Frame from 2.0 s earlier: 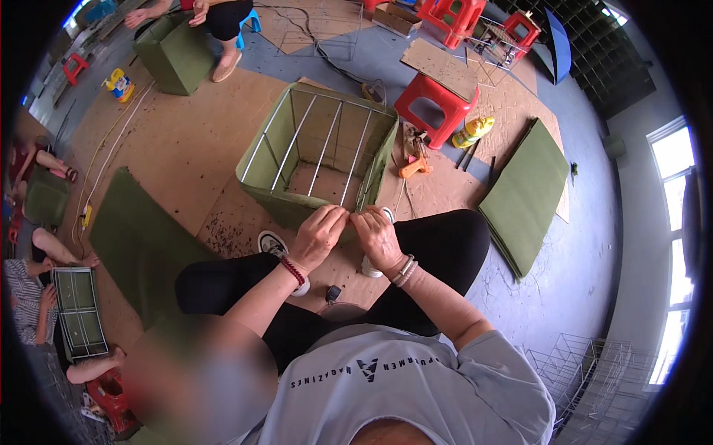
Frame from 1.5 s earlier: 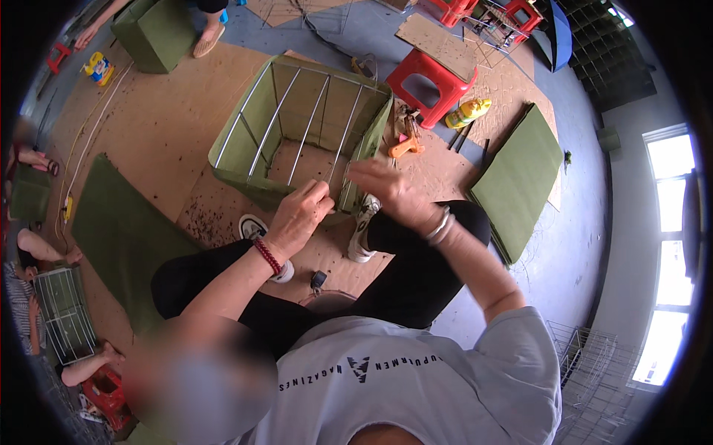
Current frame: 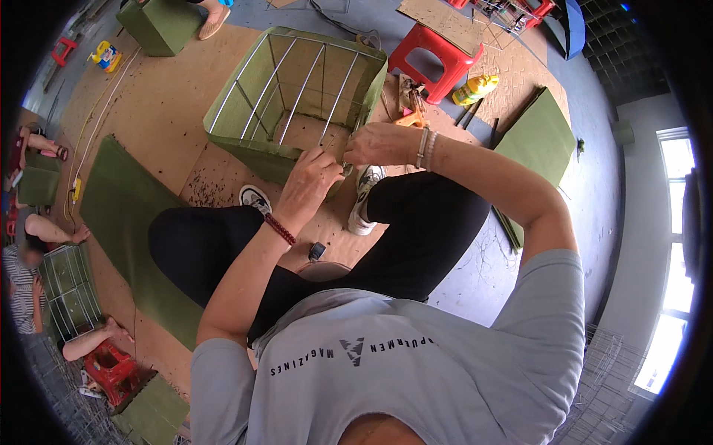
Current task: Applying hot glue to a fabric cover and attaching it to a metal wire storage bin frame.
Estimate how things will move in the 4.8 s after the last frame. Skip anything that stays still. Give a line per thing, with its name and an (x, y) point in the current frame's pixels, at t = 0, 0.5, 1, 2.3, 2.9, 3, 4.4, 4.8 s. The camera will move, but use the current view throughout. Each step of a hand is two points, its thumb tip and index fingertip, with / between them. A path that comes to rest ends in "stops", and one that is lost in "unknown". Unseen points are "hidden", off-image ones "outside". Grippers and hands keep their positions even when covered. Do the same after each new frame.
wire bin frame with green fabric cover: (296, 106) (295, 106) (295, 101) (285, 106) (280, 100) (279, 99) (297, 95) (293, 98)
left hand: (337, 179)/(337, 171) (299, 169)/(301, 161) (299, 165)/(300, 163) (318, 161)/(311, 160) (309, 147)/(307, 138) (310, 148)/(307, 138) (293, 159)/(284, 162) (298, 158)/(289, 161)
right hand: (361, 166)/(355, 158) (351, 181)/(346, 168) (333, 182)/(335, 177) (351, 109)/(368, 117) (345, 141)/(335, 131) (347, 140)/(336, 131) (364, 70)/(376, 78) (366, 76)/(380, 79)

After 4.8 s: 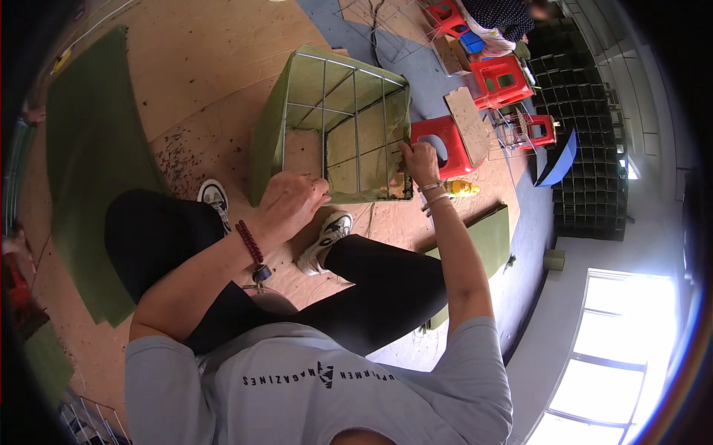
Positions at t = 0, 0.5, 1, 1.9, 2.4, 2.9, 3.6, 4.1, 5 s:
wire bin frame with green fabric cover: (332, 128) (335, 127) (335, 132) (333, 133) (349, 128) (353, 130) (351, 137) (339, 135) (327, 146)
orange hot glue gun: (399, 187) (399, 187) (399, 187) (399, 187) (399, 187) (404, 177) (525, 197) (381, 187) (359, 189)
left hand: (324, 199)/(314, 197) (320, 196)/(310, 192) (312, 192)/(301, 188) (309, 195)/(297, 191) (297, 198)/(286, 195) (296, 219)/(289, 207) (258, 198)/(270, 182) (261, 176)/(270, 167) (266, 173)/(267, 164)
right hand: (398, 147)/(405, 154) (398, 141)/(405, 155) (394, 153)/(399, 161) (385, 186)/(392, 188) (408, 196)/(403, 198) (382, 191)/(394, 185) (497, 215)/(494, 197) (371, 231)/(363, 218) (360, 231)/(357, 212)

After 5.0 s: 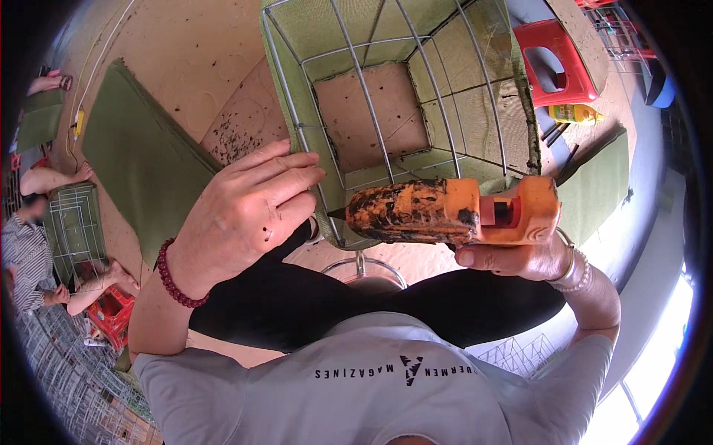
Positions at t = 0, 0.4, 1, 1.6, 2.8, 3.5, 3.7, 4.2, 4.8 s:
wire bin frame with green fabric cover: (396, 111) (394, 113) (394, 115) (397, 86) stops
orange hot glue gun: (451, 211) (449, 202) (448, 209) hidden (536, 141) (665, 273) hidden hidden hidden
long black glue stick: (558, 133) (558, 133) (558, 133) hidden (559, 135) (581, 201) (624, 285) (626, 364) (650, 325)
left hand: (300, 209)/(297, 197) (293, 195)/(296, 179) (291, 187)/(295, 172) (382, 290)/(402, 279) (519, 184)/(508, 149) (563, 218)/(567, 181) (601, 252)/(608, 207) (605, 304)/(609, 271) (606, 265)/(605, 248)
right hand: (452, 272)/(453, 226) (451, 259)/(453, 221) (447, 263)/(453, 222) (619, 210)/(597, 167) (525, 134)/(523, 133) (540, 208)/(531, 212) (588, 258)/(581, 256) (639, 318)/(643, 317) (663, 287)/(656, 278)

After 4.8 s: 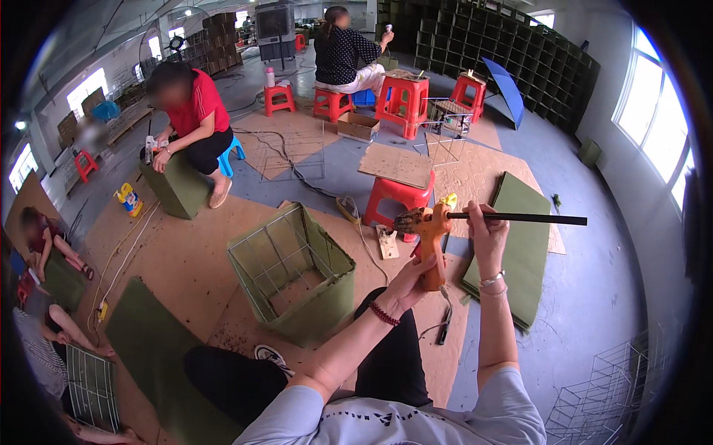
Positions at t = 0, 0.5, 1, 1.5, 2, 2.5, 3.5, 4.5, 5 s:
orange hot glue gun: (427, 231) (402, 222) (379, 221) (387, 223) (385, 223) (390, 218) (353, 164) (314, 283) (316, 301)
long black glue stick: (518, 218) (498, 207) (492, 239) (485, 234) (489, 228) (487, 222) (428, 180) (358, 229) (348, 237)
left hand: (430, 255)/(437, 252) (416, 252)/(417, 237) (407, 256)/(398, 233) (412, 260)/(400, 239) (411, 260)/(403, 244) (411, 256)/(402, 235) (289, 318)/(279, 317) (256, 326)/(258, 320) (256, 324)/(254, 318)
right hand: (470, 203)/(465, 210) (456, 193)/(448, 203) (434, 225)/(432, 215) (441, 214)/(433, 213) (434, 210)/(430, 219) (388, 242)/(394, 238) (346, 176)/(340, 166) (323, 298)/(315, 294) (320, 311)/(320, 311)

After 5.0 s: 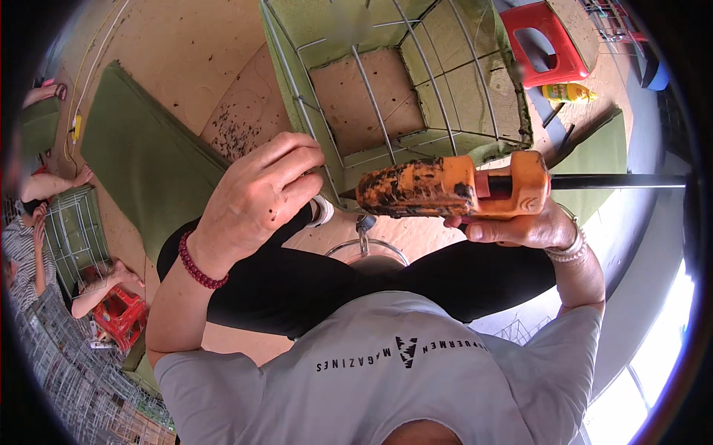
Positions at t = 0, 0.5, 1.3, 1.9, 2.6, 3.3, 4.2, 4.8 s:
wire bin frame with green fabric cover: (390, 89) (389, 90) (388, 90) (387, 92) (390, 101) (385, 101) (376, 101) (375, 101)
orange hot glue gun: (455, 189) (448, 178) (450, 182) (451, 198) (456, 213) (451, 200) (474, 201) (496, 204)
long black glue stick: (613, 181) (610, 189) (612, 192) (610, 202) (609, 202) (600, 182) (608, 149) (634, 166)
left hand: (305, 192)/(305, 181) (299, 180)/(297, 169) (299, 181)/(299, 168) (307, 197)/(299, 196) (314, 221)/(320, 208) (307, 227)/(315, 212) (320, 246)/(333, 229) (328, 227)/(324, 230)
right hand: (463, 232)/(449, 206) (449, 226)/(448, 196) (452, 235)/(450, 204) (455, 253)/(454, 215) (462, 264)/(467, 220) (457, 260)/(458, 210) (489, 250)/(496, 212) (510, 281)/(505, 206)

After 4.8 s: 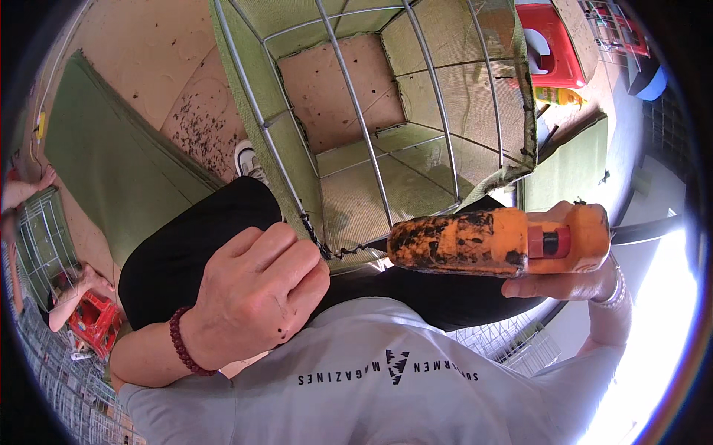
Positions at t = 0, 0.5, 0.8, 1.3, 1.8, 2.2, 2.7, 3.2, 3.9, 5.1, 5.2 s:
wire bin frame with green fabric cover: (370, 117) (374, 116) (376, 116) (378, 117) (378, 117) (381, 116) (382, 116) (382, 115) (383, 116) (395, 101) (391, 102)
orange hot glue gun: (496, 241) (511, 239) (515, 240) (520, 242) (528, 240) (528, 244) (526, 243) (535, 242) (540, 246) (547, 238) (547, 241)
long black glue stick: (644, 231) (653, 247) (654, 252) (651, 258) (646, 265) (642, 272) (642, 271) (644, 271) (642, 289) (643, 297) (642, 297)
right hand: (501, 320)/(506, 248) (512, 321)/(522, 254) (514, 310)/(526, 251) (516, 316)/(527, 260) (525, 300)/(530, 247) (527, 300)/(530, 253) (527, 295)/(530, 260) (529, 293)/(533, 257) (530, 295)/(540, 255) (535, 283)/(539, 251) (536, 285)/(538, 254)

